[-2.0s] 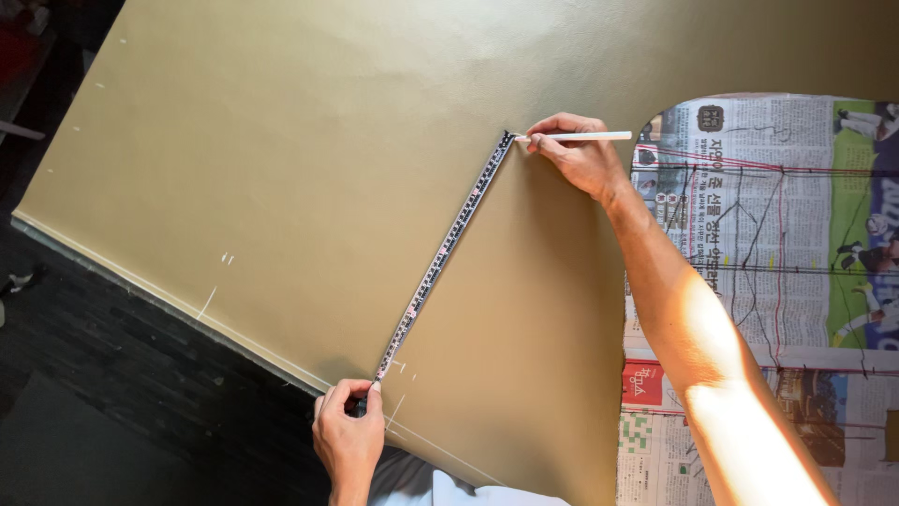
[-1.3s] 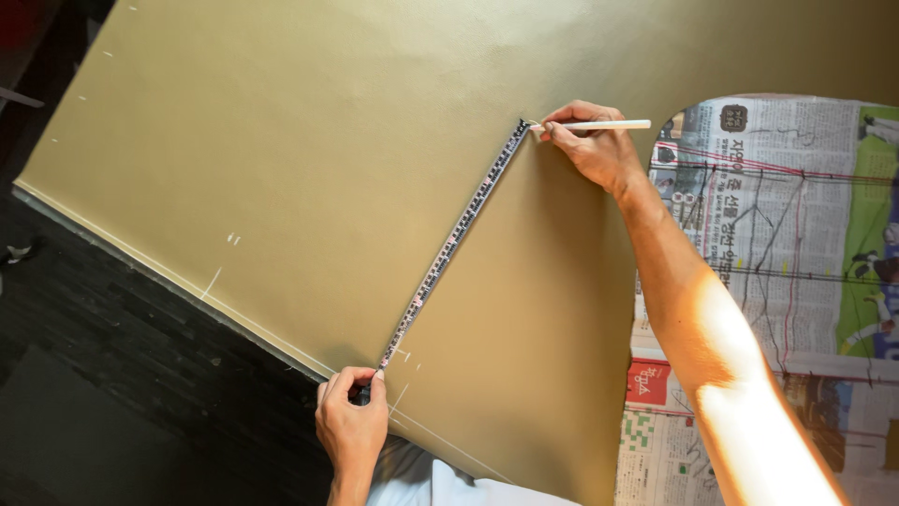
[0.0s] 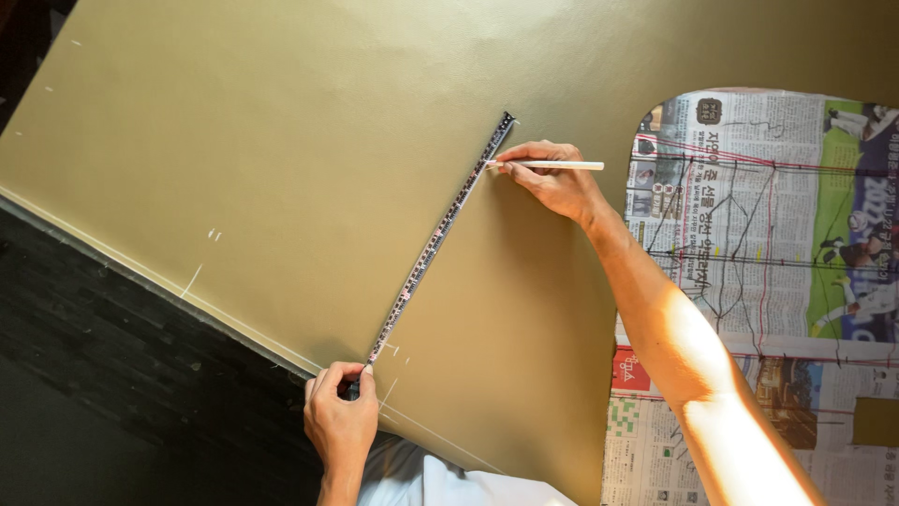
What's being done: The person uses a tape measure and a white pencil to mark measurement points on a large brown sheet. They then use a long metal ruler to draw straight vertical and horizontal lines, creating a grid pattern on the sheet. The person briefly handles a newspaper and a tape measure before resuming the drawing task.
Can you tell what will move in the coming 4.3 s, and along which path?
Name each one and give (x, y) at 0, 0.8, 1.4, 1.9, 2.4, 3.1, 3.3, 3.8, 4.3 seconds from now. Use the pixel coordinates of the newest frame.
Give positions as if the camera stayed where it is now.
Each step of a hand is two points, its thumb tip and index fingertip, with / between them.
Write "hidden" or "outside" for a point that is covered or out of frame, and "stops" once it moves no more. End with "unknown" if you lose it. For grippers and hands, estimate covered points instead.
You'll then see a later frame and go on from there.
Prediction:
white pencil: (548, 164) (547, 158) (549, 174) (556, 166) (534, 208) (536, 211) (538, 209) (512, 256) (506, 260)
right hand: (511, 168)/(499, 161) (513, 167)/(505, 157) (514, 177)/(502, 168) (517, 169)/(507, 167) (493, 216)/(480, 207) (499, 218)/(485, 211) (499, 219)/(486, 214) (477, 264)/(463, 258) (474, 268)/(459, 260)

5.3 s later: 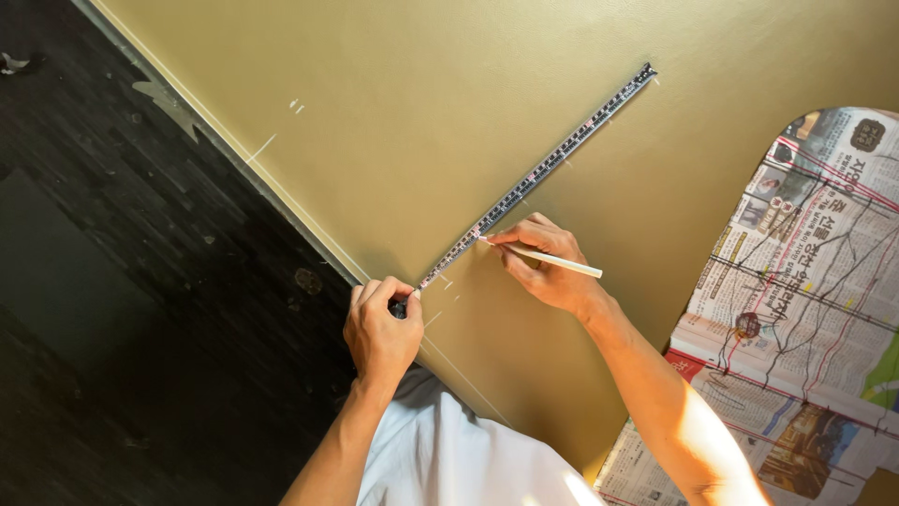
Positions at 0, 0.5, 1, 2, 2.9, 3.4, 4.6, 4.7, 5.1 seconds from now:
tape measure: (527, 186) (528, 188) (522, 178) outside outside outside outside outside outside
white pencil: (545, 257) (544, 255) (563, 257) outside outside outside outside outside (656, 80)
left hand: (416, 294)/(408, 298) (415, 295)/(408, 299) (416, 290)/(407, 291) (186, 29)/(174, 33) (201, 108)/(195, 112) (207, 118)/(198, 119) (217, 116)/(207, 114) (215, 103)/(207, 103) (244, 76)/(236, 73)
right hand: (509, 255)/(491, 239) (509, 255)/(494, 241) (520, 249)/(515, 242) outside outside outside outside outside (625, 28)/(610, 14)

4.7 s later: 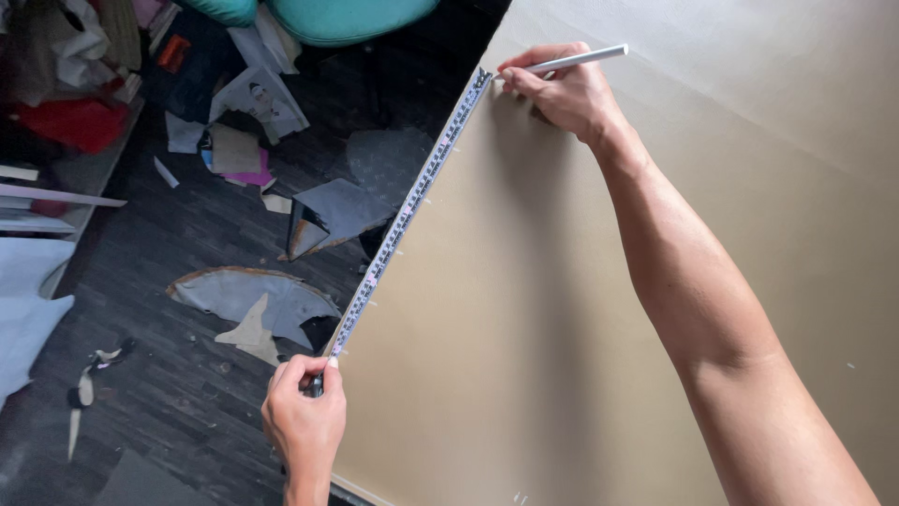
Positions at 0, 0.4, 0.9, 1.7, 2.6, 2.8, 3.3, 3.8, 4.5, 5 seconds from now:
tape measure: (402, 221) (406, 200) (564, 280) (639, 319) (639, 311) (640, 307) stops
white pencil: (565, 62) (741, 287) (799, 315) (773, 223) (765, 218) stops
left hand: (330, 368)/(323, 371) (342, 325)/(335, 323) (477, 403)/(470, 402) (570, 442)/(563, 444) (579, 442)/(571, 447) stops
right hand: (514, 77)/(506, 73) (696, 251)/(672, 236) (785, 283)/(778, 263) (725, 223)/(760, 213) (712, 216)/(750, 212) (712, 214)/(750, 212) (711, 215)/(748, 212) (717, 216)/(754, 212) (701, 226)/(754, 211) (702, 225)/(753, 211)

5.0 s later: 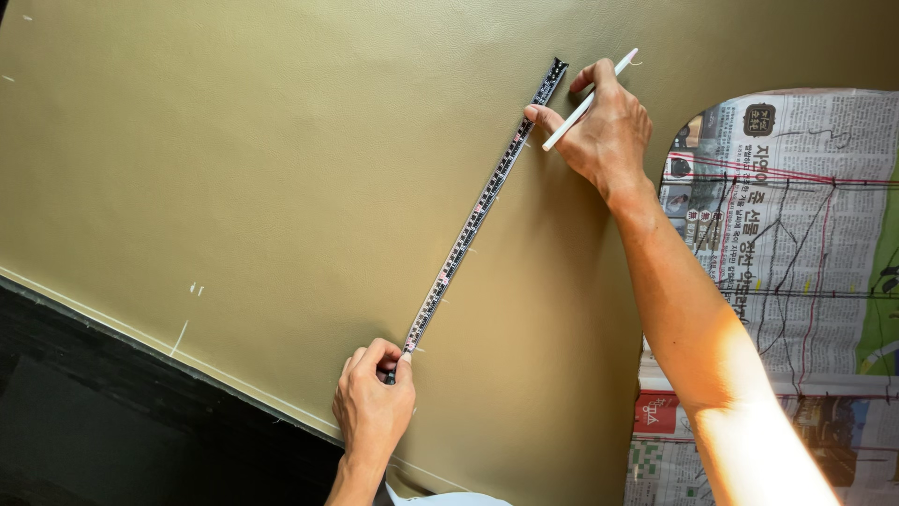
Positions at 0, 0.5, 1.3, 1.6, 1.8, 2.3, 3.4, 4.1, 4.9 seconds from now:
tape measure: (476, 215) (476, 213) (477, 209) (478, 207) (485, 211) (477, 214) (354, 299) (321, 431) (531, 364)
white pencil: (590, 100) (679, 71) (657, 46) (657, 43) (658, 48) (649, 38) (629, 216) (539, 234) (667, 391)
newspaper pattern: (794, 288) (794, 288) (794, 288) (794, 288) (794, 288) (794, 288) (650, 284) (494, 233) (557, 385)
left hand: (404, 363)/(398, 364) (401, 360)/(394, 362) (401, 360)/(393, 361) (401, 357)/(393, 359) (404, 360)/(397, 361) (401, 356)/(393, 358) (334, 368)/(331, 364) (339, 352)/(334, 344) (386, 279)/(379, 275)
right hand: (526, 117)/(579, 93) (679, 24)/(612, 46) (585, 52)/(579, 51) (589, 50)/(581, 52) (585, 50)/(581, 53) (582, 49)/(579, 53) (638, 209)/(664, 201) (527, 217)/(552, 190) (654, 370)/(693, 358)

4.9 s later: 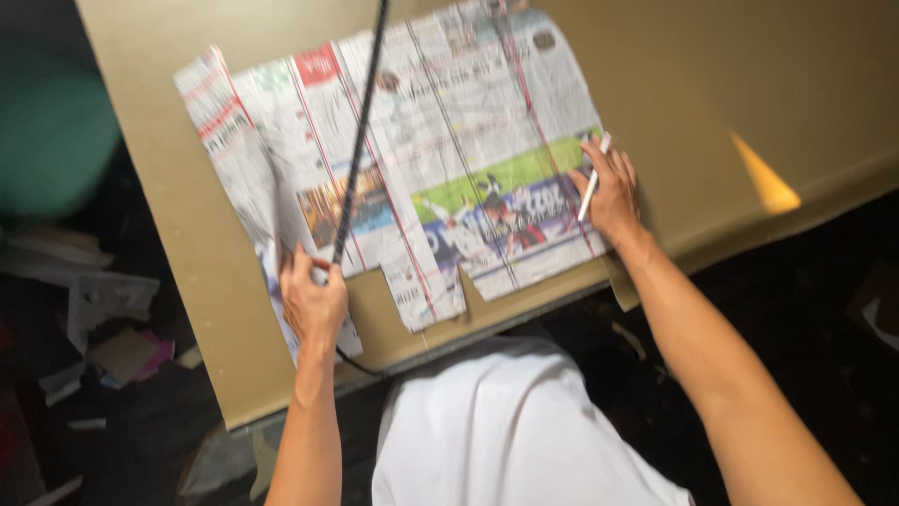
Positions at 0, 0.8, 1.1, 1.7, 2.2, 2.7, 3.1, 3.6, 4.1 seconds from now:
tape measure: (357, 162) (431, 87) (451, 20) (481, 37) (493, 87) (614, 100) stops
white pencil: (593, 179) (508, 175) (665, 41) (630, 98) outside outside outside outside (634, 185)
newspaper pattern: (407, 176) (412, 154) (487, 72) outside outside stops
left hand: (335, 265)/(327, 265) (408, 225)/(403, 226) (448, 169)/(444, 171) (522, 114)/(520, 127) (541, 134)/(537, 143) (603, 103)/(557, 95) (607, 78)/(578, 53) (476, 127)/(450, 110) (349, 112)/(327, 87)
right hand: (570, 174)/(582, 143) (519, 175)/(510, 141) (673, 42)/(675, 5) (637, 94)/(645, 63) (887, 9)/outside outside (881, 76)/outside outside (605, 180)/(622, 144)

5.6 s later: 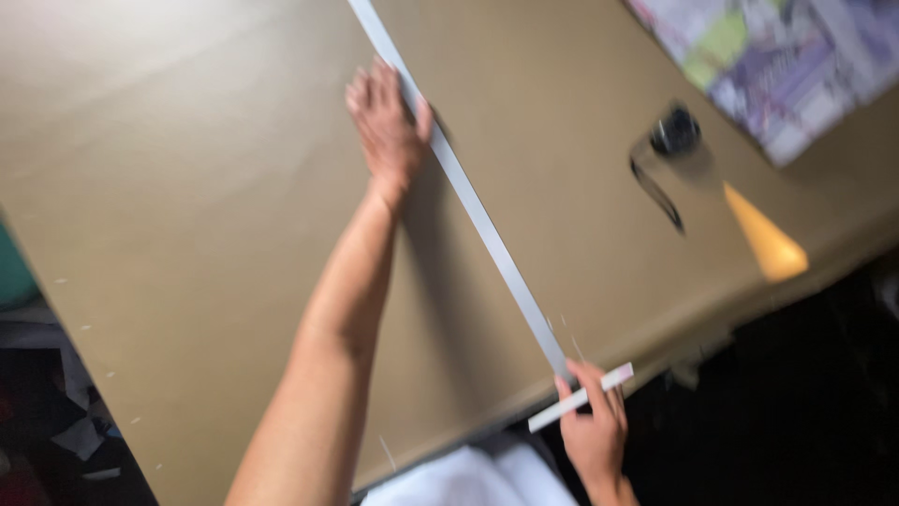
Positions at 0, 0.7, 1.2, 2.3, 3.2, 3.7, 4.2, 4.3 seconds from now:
white pencil: (580, 398) (556, 383) (549, 389) (546, 382) (559, 373) (556, 379) (562, 371) (564, 368)
long metal ruler: (461, 183) (412, 151) (446, 179) (416, 189) (397, 148) (403, 141) (468, 197) (468, 198)
left hand: (421, 100)/(386, 63) (414, 88)/(389, 48) (411, 87)/(393, 46) (397, 92)/(375, 53) (392, 91)/(367, 55) (392, 100)/(363, 64) (429, 154)/(385, 52) (430, 158)/(387, 57)
right hand: (558, 379)/(572, 362) (535, 365)/(548, 354) (530, 367)/(544, 354) (528, 360)/(536, 358) (542, 358)/(551, 355) (537, 362)/(546, 358) (543, 353)/(552, 349) (544, 353)/(554, 344)

